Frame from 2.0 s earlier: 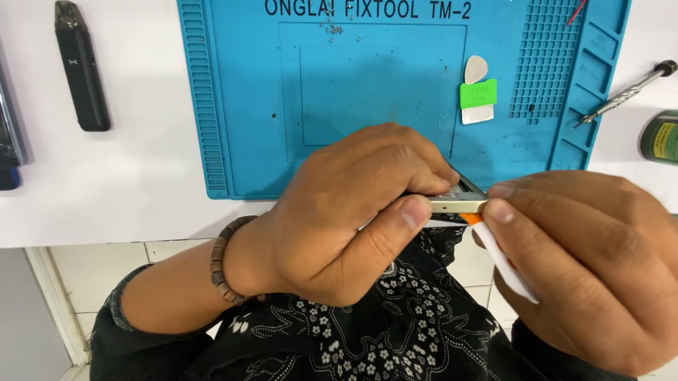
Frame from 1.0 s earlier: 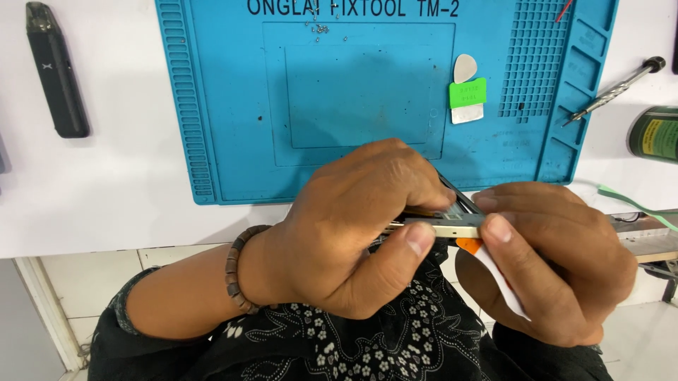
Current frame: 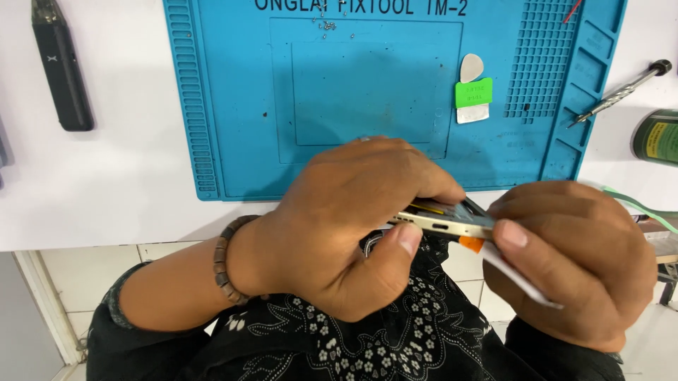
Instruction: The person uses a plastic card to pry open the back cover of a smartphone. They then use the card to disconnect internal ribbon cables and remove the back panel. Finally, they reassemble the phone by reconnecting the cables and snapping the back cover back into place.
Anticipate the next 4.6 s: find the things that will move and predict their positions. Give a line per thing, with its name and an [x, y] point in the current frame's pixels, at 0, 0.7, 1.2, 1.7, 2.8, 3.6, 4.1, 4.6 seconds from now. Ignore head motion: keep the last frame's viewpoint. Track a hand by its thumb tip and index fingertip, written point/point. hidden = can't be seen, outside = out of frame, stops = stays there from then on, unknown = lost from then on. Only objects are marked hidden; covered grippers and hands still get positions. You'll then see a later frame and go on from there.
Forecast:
gold-framed smartphone: [440, 215] [428, 182] [372, 102] [389, 152] [388, 154] [399, 169] [405, 151] [399, 151]
white and orange plastic card: [511, 272] [654, 217] [505, 33] stops
left hand: [418, 228]/[457, 204] [385, 192]/[428, 174] [284, 118]/[316, 86] [309, 196]/[328, 201] [303, 183]/[312, 180] [308, 199]/[324, 181] [312, 200]/[346, 177] [309, 189]/[327, 174]
right hand: [481, 241]/[498, 223] [640, 182]/[673, 182] [352, 157]/[420, 75] [398, 133]/[434, 111] [399, 171]/[437, 125] [393, 166]/[447, 145] [395, 172]/[462, 109] [396, 166]/[463, 117]

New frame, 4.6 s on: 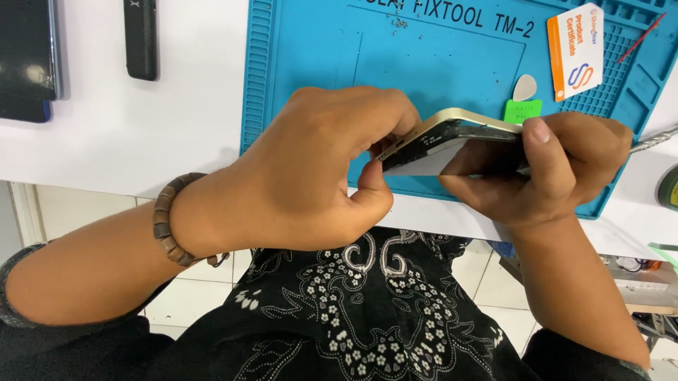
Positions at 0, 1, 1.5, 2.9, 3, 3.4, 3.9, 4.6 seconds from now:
gold-framed smartphone: [464, 148] [480, 140] [487, 144] [511, 61] [511, 55] [497, 51] stops
left hand: [372, 170]/[396, 157] [382, 163]/[419, 151] [384, 171]/[440, 149] [429, 29]/[420, 49] [405, 12]/[417, 39] [384, 28]/[394, 52] [384, 28]/[399, 52] [397, 2]/[412, 46]
right hand: [444, 167]/[533, 125] [472, 139]/[544, 112] [481, 146]/[563, 116] [447, 107]/[584, 14] [464, 93]/outside [467, 68]/[552, 1] [462, 65]/outside [470, 68]/outside

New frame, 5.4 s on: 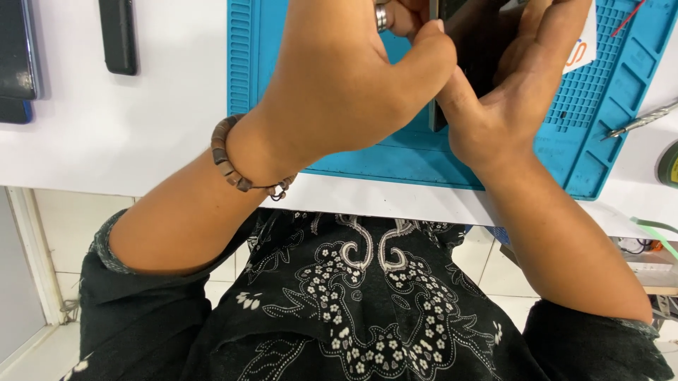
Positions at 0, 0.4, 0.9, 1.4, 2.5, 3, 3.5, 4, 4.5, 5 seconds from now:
gold-framed smartphone: [468, 30] [476, 32] [477, 30] [477, 33] [478, 37] [491, 21] [491, 4] [572, 23] [575, 6] [486, 31]
left hand: [428, 25]/[409, 35] [429, 36]/[404, 43] [418, 34]/[405, 44] [412, 55]/[403, 41] [407, 40]/[385, 47] [462, 51]/[476, 33] [470, 19]/[468, 11] [491, 71]/[531, 42] [514, 95]/[559, 56] [475, 52]/outside
right hand: [437, 38]/outside [442, 75]/outside [437, 47]/outside [441, 49]/outside [451, 51]/outside unknown

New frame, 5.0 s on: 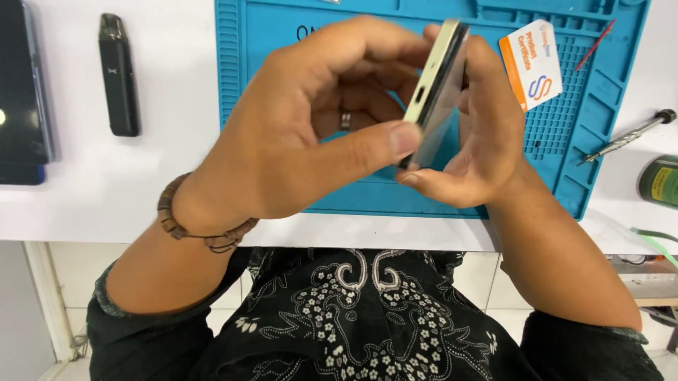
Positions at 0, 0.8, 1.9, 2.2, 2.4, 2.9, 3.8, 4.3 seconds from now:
gold-framed smartphone: [436, 97] [465, 52] [431, 65] [421, 56] [428, 62] [424, 60] [423, 62] [419, 62]
left hand: [411, 133]/[439, 60] [418, 161]/[427, 113] [387, 135]/[428, 54] [395, 78]/[424, 18] [390, 78]/[410, 23] [380, 82]/[390, 34] [375, 107]/[381, 53] [372, 98]/[380, 49]
right hand: [405, 176]/[454, 39] [435, 132]/[420, 56] [399, 124]/[427, 31] [393, 133]/[440, 17] [399, 135]/[449, 14] [401, 120]/[477, 24] [386, 102]/[469, 24] [382, 112]/[472, 28]

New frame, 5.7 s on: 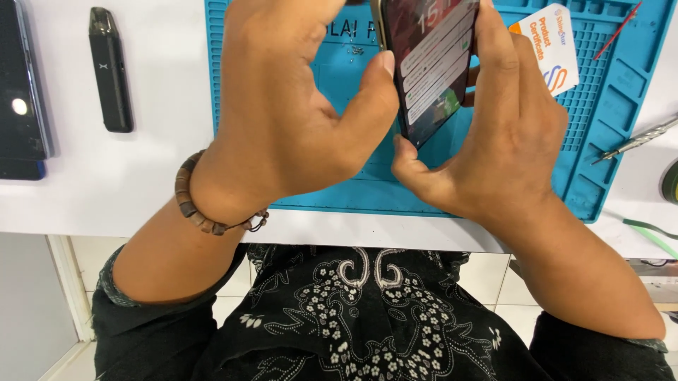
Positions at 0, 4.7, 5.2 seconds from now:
gold-framed smartphone: [432, 58] outside outside
right hand: [405, 128]/[490, 9] [481, 66]/outside [489, 64]/outside

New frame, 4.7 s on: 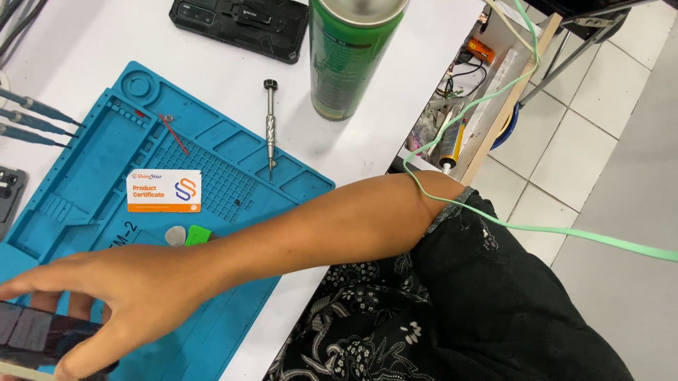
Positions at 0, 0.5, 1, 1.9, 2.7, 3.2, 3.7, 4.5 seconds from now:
gold-framed smartphone: [37, 339] [37, 337] [19, 308] outside outside outside outside outside
right hand: [74, 367]/[4, 297] [66, 371]/outside [82, 349]/[8, 264] [102, 350]/outside [120, 323]/[5, 288] [120, 313]/[11, 285] [115, 307]/[7, 291] [106, 317]/[8, 296]

